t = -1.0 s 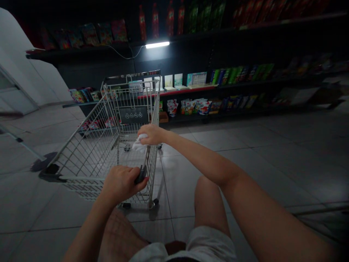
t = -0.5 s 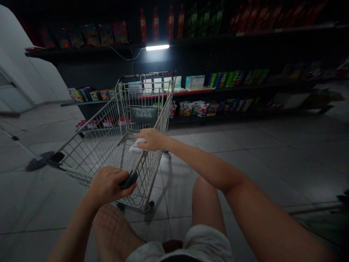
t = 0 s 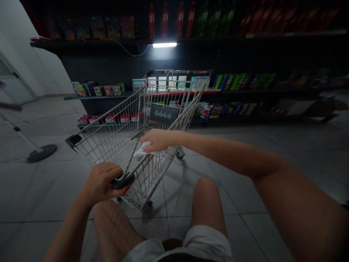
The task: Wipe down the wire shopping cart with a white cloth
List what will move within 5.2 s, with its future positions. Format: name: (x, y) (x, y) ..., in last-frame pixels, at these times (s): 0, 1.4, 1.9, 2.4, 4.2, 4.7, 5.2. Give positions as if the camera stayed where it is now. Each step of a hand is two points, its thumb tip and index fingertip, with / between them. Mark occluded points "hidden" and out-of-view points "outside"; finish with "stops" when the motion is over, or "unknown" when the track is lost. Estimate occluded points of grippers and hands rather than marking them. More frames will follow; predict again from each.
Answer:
wire shopping cart: (146, 137) (162, 141) (163, 143) (161, 141) stops
white cloth: (142, 151) hidden hidden hidden (148, 159) (152, 155) (156, 151)
left hand: (127, 182)/(117, 182) (123, 177)/(114, 180) (121, 177)/(112, 180) (117, 178)/(108, 181) (135, 160)/(121, 167) (134, 161)/(120, 167) (133, 160)/(117, 168)

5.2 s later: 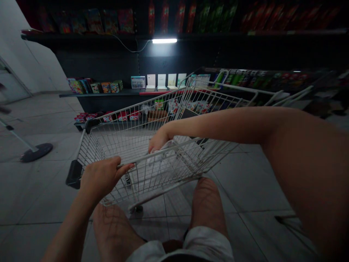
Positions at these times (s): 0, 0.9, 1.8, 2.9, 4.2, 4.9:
wire shopping cart: (161, 142) (168, 145) (164, 138) (161, 140) (153, 137) (151, 135)
white cloth: (156, 154) (224, 129) (152, 158) (162, 132) (178, 158) (220, 112)
left hand: (132, 165)/(115, 172) (128, 164)/(115, 172) (119, 152)/(105, 161) (122, 151)/(109, 160) (151, 135)/(142, 140) (152, 134)/(140, 139)
right hand: (138, 135)/(149, 133) (224, 130)/(222, 122) (152, 166)/(150, 167) (162, 135)/(157, 130) (179, 158)/(175, 155) (216, 116)/(216, 110)

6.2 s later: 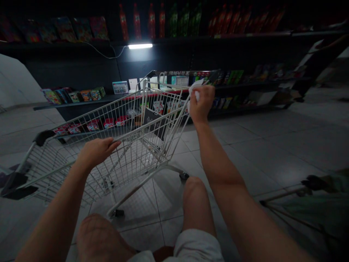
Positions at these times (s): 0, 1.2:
wire shopping cart: (117, 146) (100, 149)
white cloth: (195, 92) (164, 108)
left hand: (120, 144)/(110, 150) (152, 123)/(143, 129)
right hand: (192, 95)/(189, 97) (160, 116)/(157, 110)

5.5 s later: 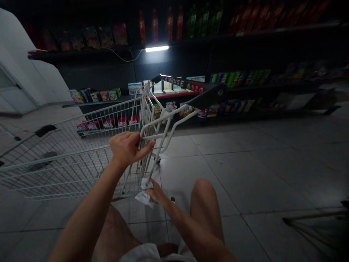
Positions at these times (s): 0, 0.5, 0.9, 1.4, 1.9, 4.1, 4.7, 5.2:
wire shopping cart: (112, 146) (113, 142) (121, 140) (136, 131) (142, 133) (134, 134) stops
white cloth: (145, 195) (130, 198) (156, 139) (126, 146) (130, 136) (147, 155) (130, 143) (132, 147)
left hand: (153, 142)/(135, 147) (111, 141)/(112, 149) (119, 146)/(118, 133) (109, 139)/(117, 134) (101, 141)/(114, 140) (93, 144)/(91, 136) (94, 144)/(95, 140) (94, 144)/(94, 137)
right hand: (148, 192)/(145, 186) (136, 195)/(130, 187) (155, 140)/(158, 132) (125, 155)/(122, 153) (127, 147)/(122, 145) (145, 160)/(141, 152) (129, 154)/(124, 153) (132, 155)/(126, 155)

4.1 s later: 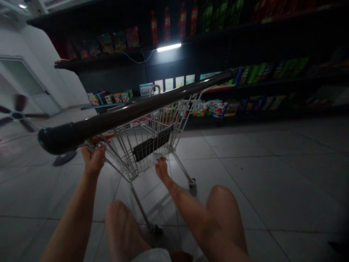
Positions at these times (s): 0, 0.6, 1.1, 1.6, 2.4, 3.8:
white cloth: (159, 156) (142, 144) (143, 147) (143, 148) (143, 157) (139, 161)
right hand: (156, 161)/(152, 153) (141, 154)/(135, 154) (143, 156)/(138, 155) (143, 158)/(138, 156) (142, 170)/(136, 167) (140, 153)/(142, 156)

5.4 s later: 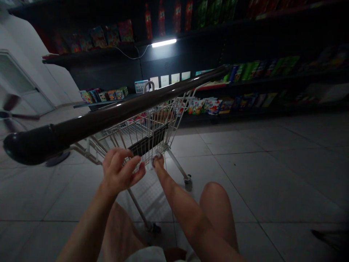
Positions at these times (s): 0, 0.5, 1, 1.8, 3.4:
wire shopping cart: (139, 132) (138, 134) (130, 138) (118, 141) (117, 141)
white cloth: (156, 159) (145, 148) (165, 115) (152, 119) (142, 129)
left hand: (137, 158)/(135, 156) (147, 110)/(139, 109) (134, 114)/(134, 110) (113, 121)/(112, 114) (109, 122)/(108, 114)
right hand: (153, 154)/(154, 152) (152, 135)/(152, 139) (166, 110)/(169, 100) (150, 126)/(150, 114) (127, 107)/(129, 104)

